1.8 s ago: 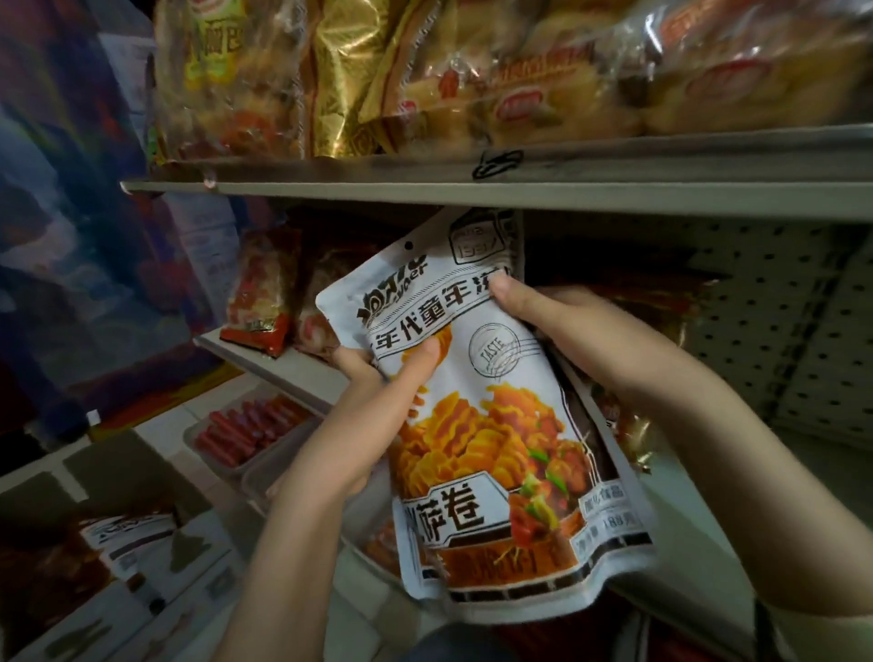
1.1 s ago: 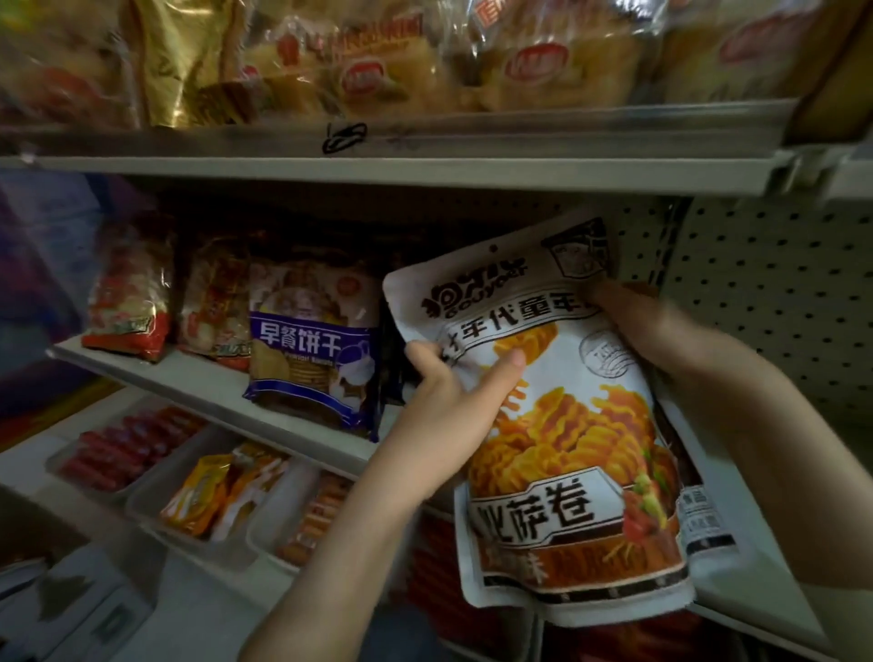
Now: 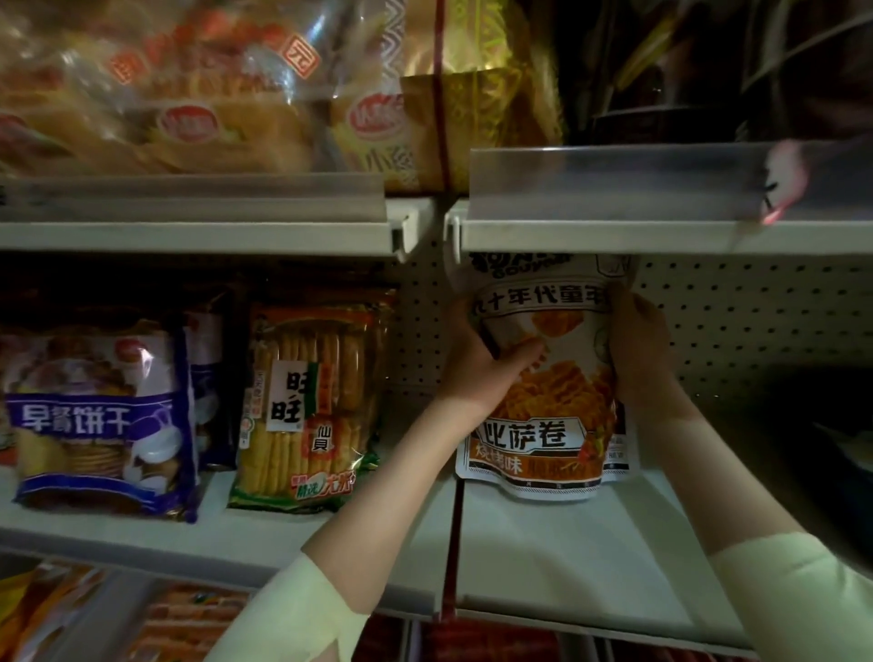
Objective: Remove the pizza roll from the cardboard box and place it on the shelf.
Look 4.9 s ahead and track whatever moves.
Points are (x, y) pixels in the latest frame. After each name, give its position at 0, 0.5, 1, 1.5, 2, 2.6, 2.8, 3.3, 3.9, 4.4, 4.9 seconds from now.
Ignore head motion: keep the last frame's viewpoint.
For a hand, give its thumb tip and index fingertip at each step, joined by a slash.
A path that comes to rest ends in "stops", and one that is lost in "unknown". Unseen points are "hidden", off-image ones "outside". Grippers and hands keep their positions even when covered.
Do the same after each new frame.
white pizza roll snack bags: (543, 369) (566, 362) (561, 368) (566, 368) (560, 378) (567, 384) (581, 382) (581, 360) (564, 349) (599, 351) (623, 355)
left hand: (536, 346)/(479, 294) (502, 328)/(519, 354) (479, 329)/(486, 339) (475, 335)/(481, 334) (485, 279)/(495, 308) (476, 265)/(495, 282) (547, 300)/(543, 311) (568, 360)/(553, 321) (548, 341)/(529, 302) (583, 347)/(560, 314) (611, 359)/(575, 327)
right hand: (614, 279)/(583, 307) (657, 290)/(606, 307) (652, 308)/(625, 322) (661, 308)/(638, 322) (636, 313)/(606, 319) (651, 325)/(618, 329) (671, 326)/(639, 330) (695, 312)/(660, 317) (671, 297)/(642, 307) (711, 296)/(681, 307) (726, 317)/(696, 319)

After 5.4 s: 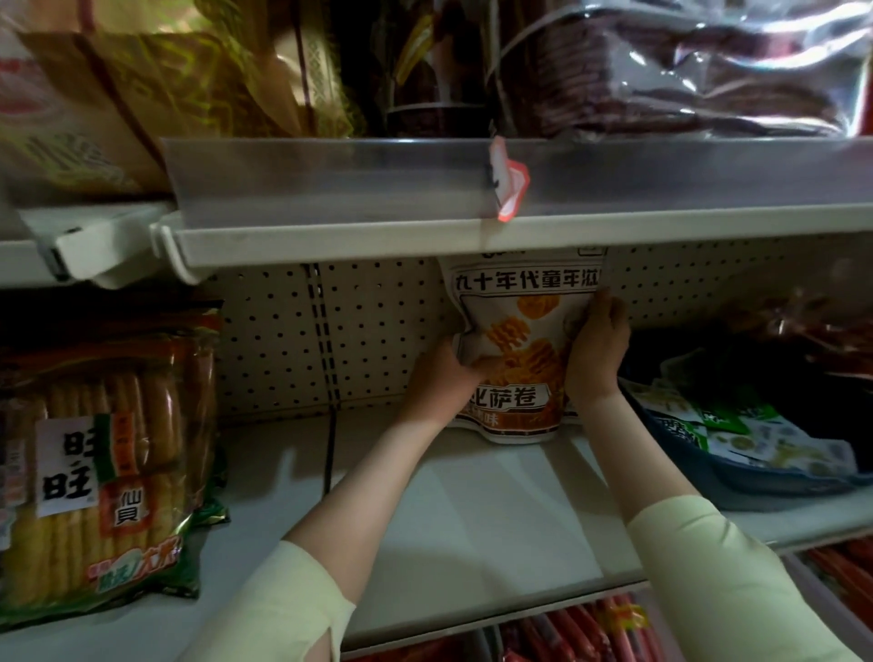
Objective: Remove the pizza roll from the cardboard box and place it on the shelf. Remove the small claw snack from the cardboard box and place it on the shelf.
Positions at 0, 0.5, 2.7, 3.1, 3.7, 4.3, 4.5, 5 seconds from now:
left hand: (516, 358)/(486, 337) (480, 356)/(446, 335) unknown
right hand: (602, 290)/(584, 295) (496, 334)/(518, 306) outside unknown

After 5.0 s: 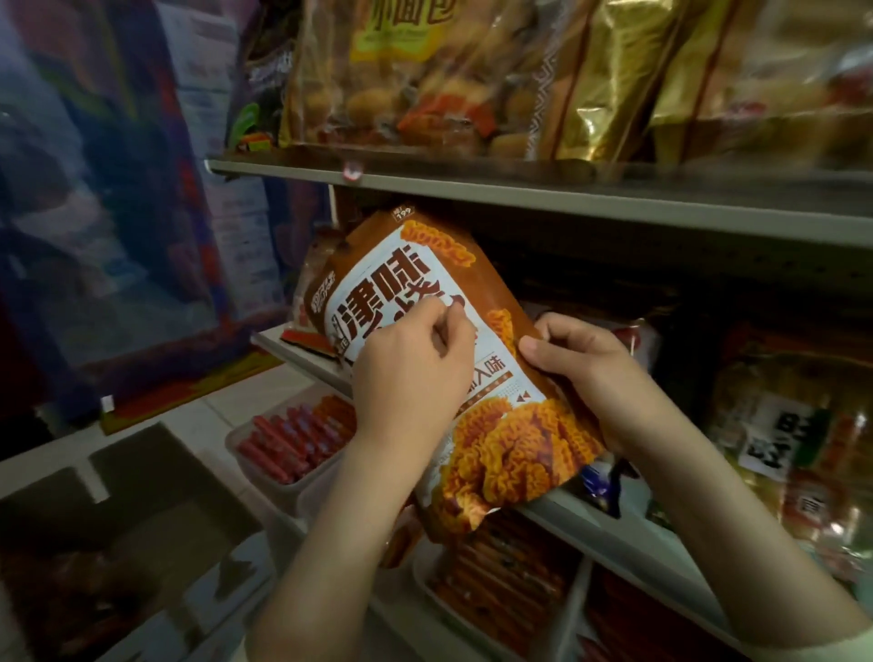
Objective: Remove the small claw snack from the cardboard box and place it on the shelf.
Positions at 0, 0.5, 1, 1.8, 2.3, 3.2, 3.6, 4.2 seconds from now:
brown claw snack bag: (457, 369) (774, 451) outside outside outside outside hidden hidden
left hand: (456, 299)/(449, 349) (813, 328)/(794, 380) outside outside outside outside outside (571, 433)/(579, 431)
right hand: (516, 339)/(535, 359) (818, 383)/(832, 393) outside outside outside unknown

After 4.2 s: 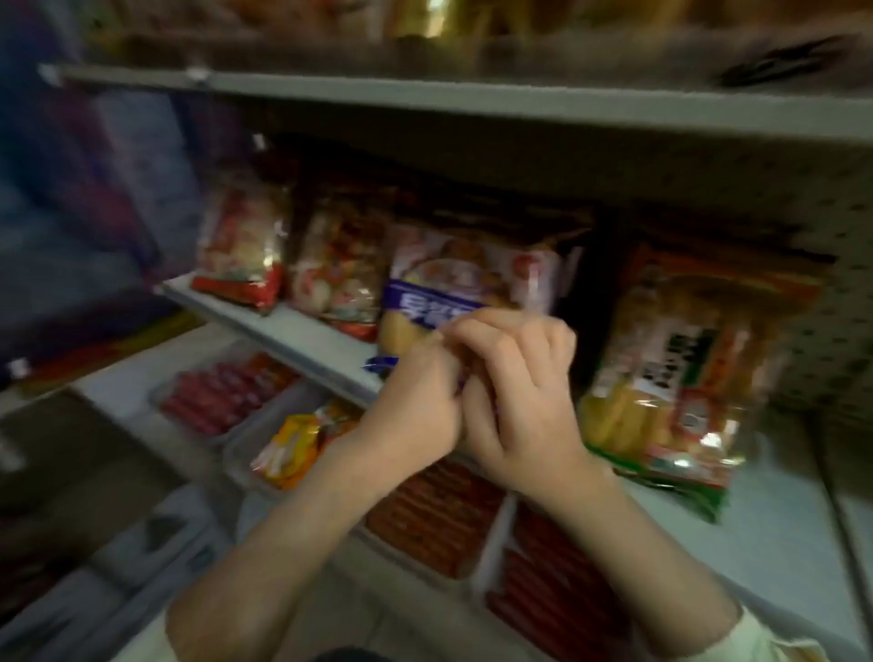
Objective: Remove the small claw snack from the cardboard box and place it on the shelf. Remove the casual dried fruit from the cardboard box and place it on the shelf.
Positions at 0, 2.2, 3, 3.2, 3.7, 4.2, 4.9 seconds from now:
small clear Senxin packet with blue top: hidden (65, 563) (60, 553) (73, 533) (110, 522) (119, 525) (123, 525)
left hand: (462, 366)/(474, 363) (61, 603)/(46, 631) (67, 563)/(63, 576) (95, 548)/(71, 538) (136, 526)/(139, 517) (125, 552)/(118, 544) (1, 603)/outside
right hand: (477, 356)/(454, 317) (102, 584)/(116, 578) (109, 575)/(115, 573) (120, 570)/(125, 576) (165, 534)/(179, 526) (151, 539)/(163, 537) (99, 555)/(106, 544)

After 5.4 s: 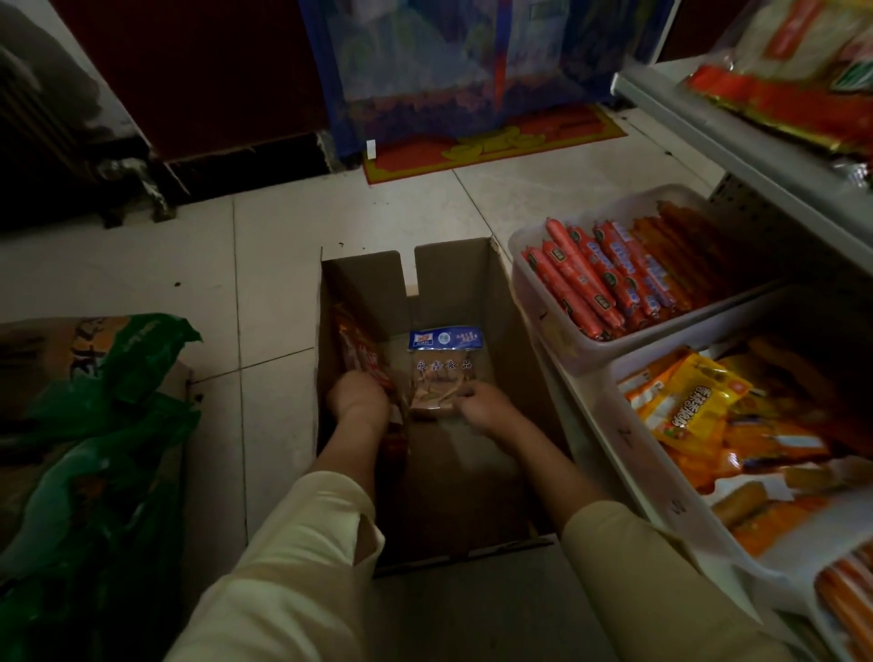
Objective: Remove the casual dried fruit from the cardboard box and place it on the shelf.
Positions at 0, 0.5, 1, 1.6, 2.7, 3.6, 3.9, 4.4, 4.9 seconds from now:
clear dried fruit bag with red label: (366, 375) (376, 336) (538, 224) outside hidden hidden hidden hidden hidden
left hand: (361, 388)/(353, 383) (395, 353)/(393, 361) (590, 270)/(576, 249) outside unknown
right hand: (458, 398)/(450, 396) (403, 342)/(405, 359) (544, 234)/(515, 264) outside unknown

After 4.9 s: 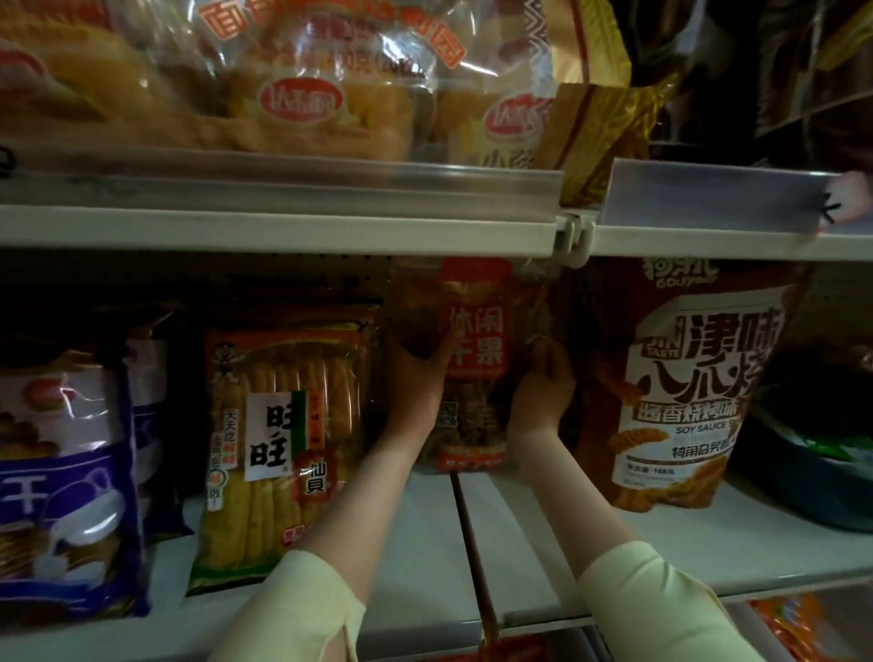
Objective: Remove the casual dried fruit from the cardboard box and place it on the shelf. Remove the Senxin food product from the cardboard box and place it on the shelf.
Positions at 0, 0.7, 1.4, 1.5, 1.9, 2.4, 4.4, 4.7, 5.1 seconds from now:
clear dried fruit bag with red label: (473, 362) (500, 354) (500, 352) (498, 350) (490, 353) (490, 353) hidden hidden hidden
left hand: (460, 328)/(426, 307) (479, 331)/(437, 339) (500, 379)/(475, 345) (507, 364)/(456, 335) (647, 367)/(603, 321) (672, 376)/(617, 326) outside unknown
right hand: (539, 348)/(523, 338) (512, 344)/(564, 344) (514, 356)/(575, 354) (502, 364)/(560, 344) (729, 313)/(716, 296) (713, 339)/(727, 320) outside outside outside

